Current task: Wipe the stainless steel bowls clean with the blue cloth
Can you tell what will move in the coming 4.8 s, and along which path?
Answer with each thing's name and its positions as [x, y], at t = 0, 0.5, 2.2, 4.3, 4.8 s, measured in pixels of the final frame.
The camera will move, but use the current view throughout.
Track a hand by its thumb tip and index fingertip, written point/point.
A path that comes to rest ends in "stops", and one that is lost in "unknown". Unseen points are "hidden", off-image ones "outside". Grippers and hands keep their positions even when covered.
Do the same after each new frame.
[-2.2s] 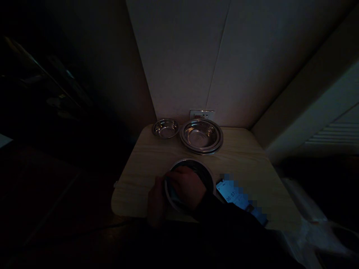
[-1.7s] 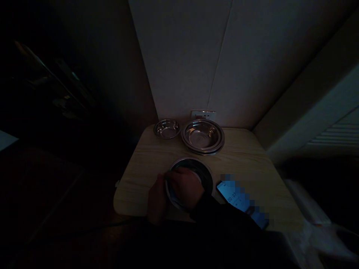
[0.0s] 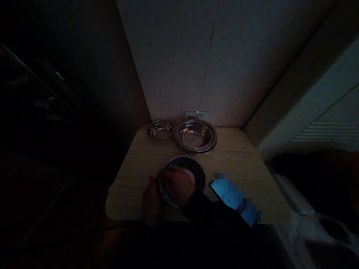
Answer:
blue cloth: [167, 191] [169, 195] [168, 186] [170, 184] [172, 195]
right hand: [163, 179]/[157, 176] [165, 179]/[160, 177] [163, 177]/[158, 179] [166, 172]/[162, 171] [162, 188]/[155, 189]

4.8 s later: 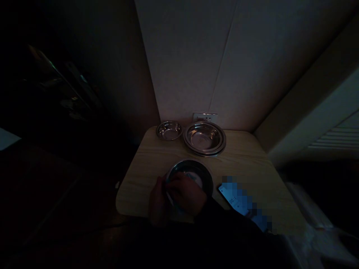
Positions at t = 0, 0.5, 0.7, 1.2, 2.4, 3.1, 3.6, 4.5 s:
large stainless steel bowl: [191, 184] [189, 190] [191, 188] [192, 186] hidden [195, 192] [194, 195] [194, 191]
blue cloth: [179, 196] [185, 190] [179, 198] [179, 194] [190, 186] [196, 189] [195, 193] [203, 183]
right hand: [170, 188]/[162, 188] [171, 195]/[163, 196] [173, 181]/[168, 179] [171, 183]/[165, 182] [172, 202]/[164, 206] [175, 216]/[171, 218] [174, 202]/[169, 206] [182, 196]/[179, 197]

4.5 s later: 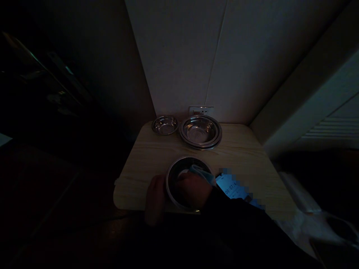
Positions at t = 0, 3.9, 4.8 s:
blue cloth: [199, 176] [188, 182] [189, 179]
left hand: [166, 176]/[171, 180] [173, 186]/[173, 178] [177, 189]/[170, 173]
right hand: [179, 189]/[176, 191] [175, 181]/[167, 181] [175, 173]/[170, 173]

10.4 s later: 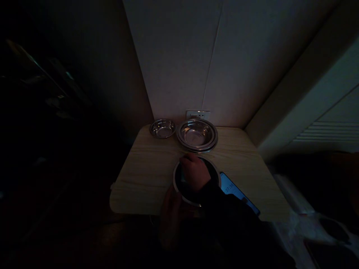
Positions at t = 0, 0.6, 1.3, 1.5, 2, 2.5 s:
blue cloth: [186, 175] [188, 175] [195, 172] [201, 169] [201, 169] [204, 164]
left hand: [179, 192]/[175, 183] [172, 175]/[175, 170] [172, 180]/[173, 175] stops
right hand: [184, 163]/[179, 161] [176, 179]/[170, 178] [179, 185]/[174, 187] [182, 173]/[179, 176] [186, 188]/[185, 189] [185, 170]/[183, 171]

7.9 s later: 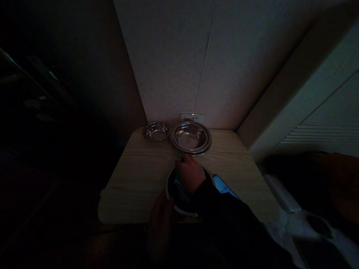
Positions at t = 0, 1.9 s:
blue cloth: [181, 186] [193, 192]
left hand: [172, 196]/[170, 188] [161, 193]/[168, 191]
right hand: [181, 167]/[179, 168] [167, 202]/[165, 202]

